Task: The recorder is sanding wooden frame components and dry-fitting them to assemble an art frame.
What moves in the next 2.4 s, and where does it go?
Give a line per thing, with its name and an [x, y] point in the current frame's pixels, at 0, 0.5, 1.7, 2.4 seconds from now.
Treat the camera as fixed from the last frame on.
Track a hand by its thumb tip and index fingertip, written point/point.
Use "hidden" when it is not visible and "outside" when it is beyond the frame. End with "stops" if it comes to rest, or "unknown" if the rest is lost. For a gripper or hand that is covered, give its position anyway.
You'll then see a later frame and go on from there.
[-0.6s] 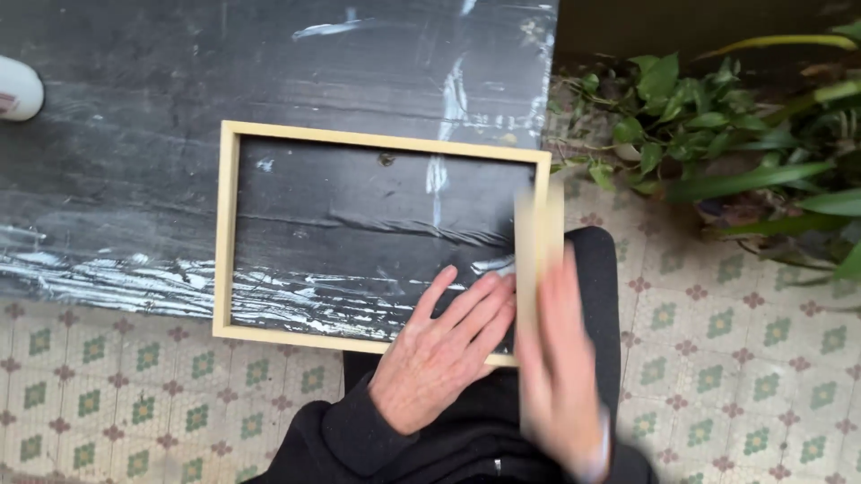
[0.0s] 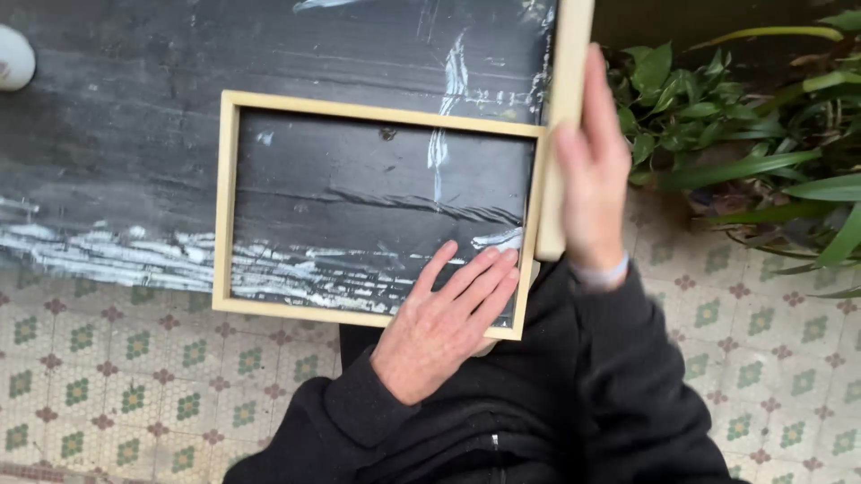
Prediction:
long wooden sanding block: [564, 118] [560, 158] [627, 186] [553, 290]
right hand: [557, 149]/[588, 74] [556, 181]/[590, 121] [639, 192]/[658, 139] [551, 314]/[578, 255]

